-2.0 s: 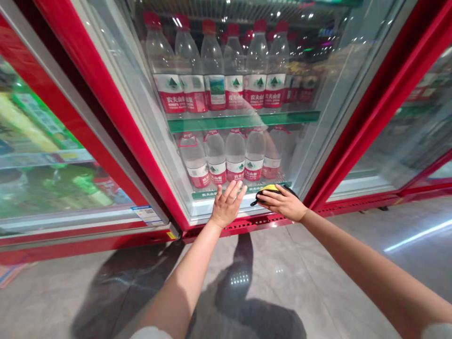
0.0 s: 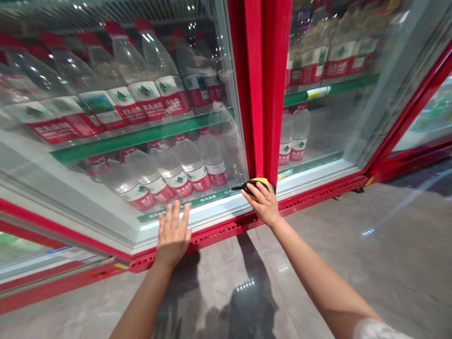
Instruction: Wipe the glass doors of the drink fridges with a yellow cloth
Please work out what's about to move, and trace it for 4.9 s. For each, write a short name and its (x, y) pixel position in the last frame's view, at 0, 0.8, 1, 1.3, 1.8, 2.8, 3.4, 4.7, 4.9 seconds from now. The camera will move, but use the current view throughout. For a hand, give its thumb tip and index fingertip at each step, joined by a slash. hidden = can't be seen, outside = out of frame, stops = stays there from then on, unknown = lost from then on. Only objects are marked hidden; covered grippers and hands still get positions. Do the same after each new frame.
yellow and black cloth: (258, 186) (264, 211) (258, 211) (249, 196) (240, 219) (234, 217) (200, 212) (177, 247) (163, 252)
left hand: (189, 227)/(187, 207) (207, 232)/(214, 212) (205, 232)/(212, 213) (204, 231)/(212, 213) (196, 237)/(204, 217) (179, 249)/(182, 227) (162, 264)/(170, 238) (117, 290)/(128, 256) (109, 296)/(121, 261)
right hand: (253, 199)/(240, 195) (262, 222)/(252, 218) (254, 216)/(244, 211) (245, 209)/(237, 191) (244, 219)/(255, 203) (231, 219)/(244, 202) (197, 229)/(183, 221) (174, 262)/(160, 268) (150, 272)/(138, 278)

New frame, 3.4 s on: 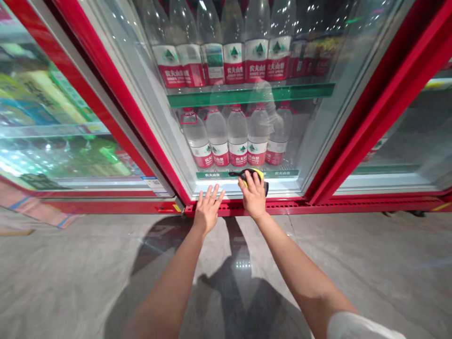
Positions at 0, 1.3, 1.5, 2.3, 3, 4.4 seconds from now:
yellow and black cloth: (254, 178) (225, 202) (212, 202) (281, 196) (298, 169) (204, 160)
left hand: (214, 210)/(224, 192) (181, 217)/(190, 195) (176, 218)/(185, 197) (204, 208)/(216, 191) (231, 197)/(246, 182) (184, 208)/(193, 186)
right hand: (247, 192)/(238, 181) (221, 213)/(209, 213) (201, 214)/(190, 215) (274, 207)/(264, 206) (290, 180)/(278, 172) (199, 178)/(184, 167)

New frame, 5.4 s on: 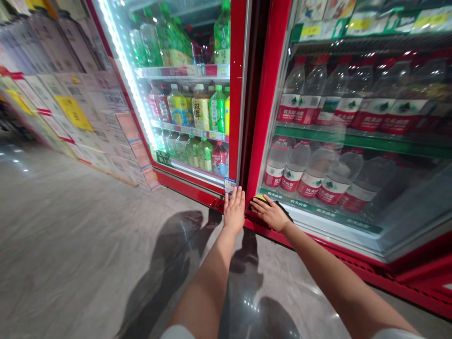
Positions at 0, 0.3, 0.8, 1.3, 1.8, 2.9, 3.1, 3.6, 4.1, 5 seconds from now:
yellow and black cloth: (267, 202) (269, 163) (267, 159) (270, 152) (296, 131) (351, 169) (414, 148) outside outside outside
left hand: (238, 209)/(245, 191) (238, 206)/(243, 189) (242, 202)/(245, 186) (242, 199)/(245, 181) (251, 191)/(250, 173) (292, 194)/(289, 168) (294, 193)/(292, 167) (299, 192)/(301, 167) (300, 189)/(300, 164) (294, 153)/(304, 121)
right hand: (259, 213)/(251, 210) (259, 179)/(250, 167) (257, 174)/(248, 166) (260, 172)/(249, 163) (280, 152)/(268, 136) (341, 185)/(322, 174) (390, 158)/(383, 135) outside outside outside

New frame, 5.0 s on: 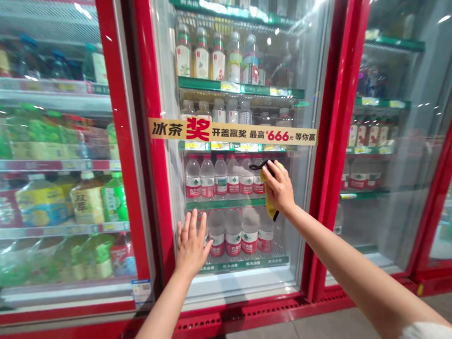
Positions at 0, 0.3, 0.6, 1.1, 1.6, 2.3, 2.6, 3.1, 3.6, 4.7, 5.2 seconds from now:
yellow and black cloth: (270, 186) (241, 172) (224, 163) (177, 150) (170, 128) (203, 86) (199, 80) (170, 56) outside outside outside
left hand: (210, 236)/(205, 215) (204, 230)/(200, 200) (186, 215)/(185, 179) (161, 202)/(164, 178) (169, 177)/(159, 149) (168, 154)/(161, 126) (178, 140)/(165, 106) (173, 137)/(168, 121) (161, 80)/(160, 66) outside outside
right hand: (266, 181)/(258, 168) (234, 172)/(224, 158) (219, 159)/(212, 144) (168, 151)/(157, 143) (171, 140)/(148, 123) (202, 100)/(186, 80) (195, 102)/(178, 91) (169, 82)/(145, 68) outside outside outside

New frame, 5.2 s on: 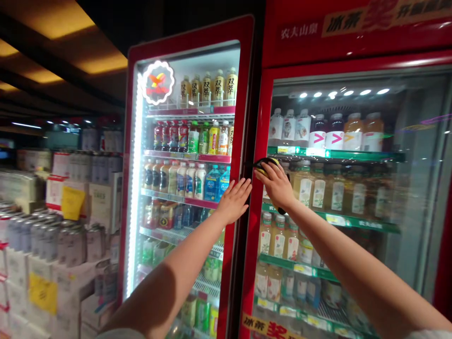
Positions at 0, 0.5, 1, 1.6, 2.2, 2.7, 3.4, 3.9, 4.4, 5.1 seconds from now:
yellow and black cloth: (272, 172) (263, 168) (231, 162) (175, 178) (154, 183) (138, 179) (127, 221) (117, 229) (116, 192) (125, 194)
red-framed glass fridge door with lit logo: (184, 212) (184, 212) (184, 212) (184, 212) (184, 212) (184, 212) (184, 212) (186, 202) (178, 202) (184, 201)
left hand: (247, 206)/(252, 186) (232, 196)/(236, 179) (208, 191)/(208, 173) (160, 204)/(166, 191) (139, 206)/(145, 197) (126, 193)/(132, 185) (119, 197)/(109, 181) (124, 205)/(132, 200) (124, 208)/(126, 207) (127, 212)/(129, 213)
right hand: (265, 179)/(255, 170) (255, 167)/(248, 159) (223, 167)/(218, 158) (171, 185)/(164, 175) (154, 189)/(142, 181) (138, 185)/(127, 177) (133, 219)/(131, 208) (125, 220)/(133, 210) (114, 180)/(127, 175) (124, 183)/(131, 181)

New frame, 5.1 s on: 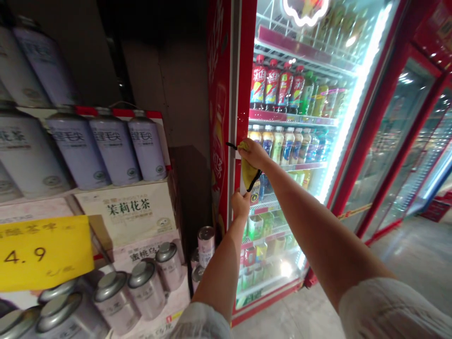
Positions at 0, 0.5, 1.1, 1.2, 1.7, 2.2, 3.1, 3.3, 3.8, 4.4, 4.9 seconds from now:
yellow and black cloth: (249, 167) (282, 183) outside outside hidden outside outside outside outside outside outside
red-framed glass fridge door with lit logo: (297, 160) (305, 161) (336, 194) (348, 192) (410, 198) (431, 184) (425, 151) (416, 147) (417, 137) (412, 133) (416, 130)
left hand: (248, 191)/(247, 192) (273, 208)/(271, 210) (447, 283)/outside outside unknown
right hand: (237, 152)/(238, 148) (266, 158)/(268, 157) outside outside outside outside outside outside outside outside outside

